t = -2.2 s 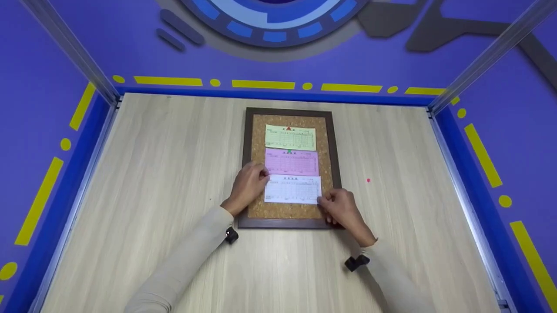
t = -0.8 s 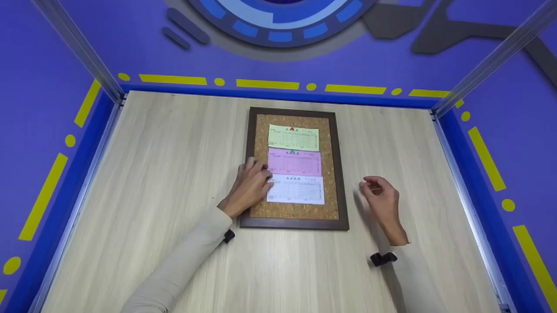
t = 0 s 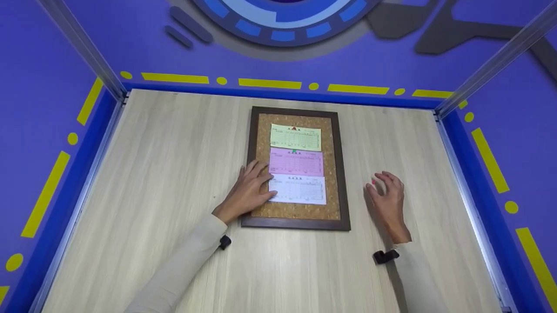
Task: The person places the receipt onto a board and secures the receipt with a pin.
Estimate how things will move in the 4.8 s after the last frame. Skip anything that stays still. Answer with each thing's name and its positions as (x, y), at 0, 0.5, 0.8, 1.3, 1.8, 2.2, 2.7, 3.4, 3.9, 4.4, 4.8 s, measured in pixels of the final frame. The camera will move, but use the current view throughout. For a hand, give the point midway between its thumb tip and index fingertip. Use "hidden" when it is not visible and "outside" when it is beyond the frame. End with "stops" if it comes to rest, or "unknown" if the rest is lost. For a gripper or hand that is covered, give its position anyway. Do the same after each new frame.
small pink push pin: (373, 182) (373, 182) (374, 183) (373, 182) (373, 183) (373, 182) (369, 180) (356, 173) (342, 171) (333, 173) (322, 173)
right hand: (374, 184) (375, 185) (376, 186) (375, 186) (376, 186) (375, 186) (373, 183) (360, 177) (344, 175) (336, 175) (325, 175)

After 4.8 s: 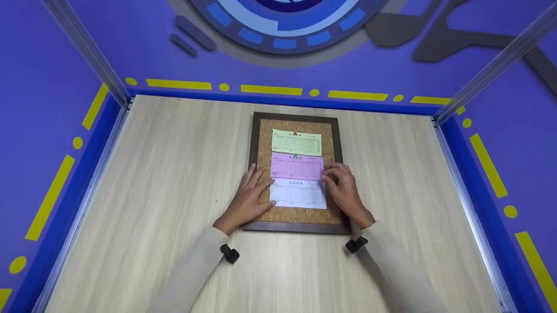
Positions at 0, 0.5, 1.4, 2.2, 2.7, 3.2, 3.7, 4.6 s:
small pink push pin: (323, 177) (312, 179) (297, 181) stops
right hand: (325, 180) (316, 182) (301, 184) stops

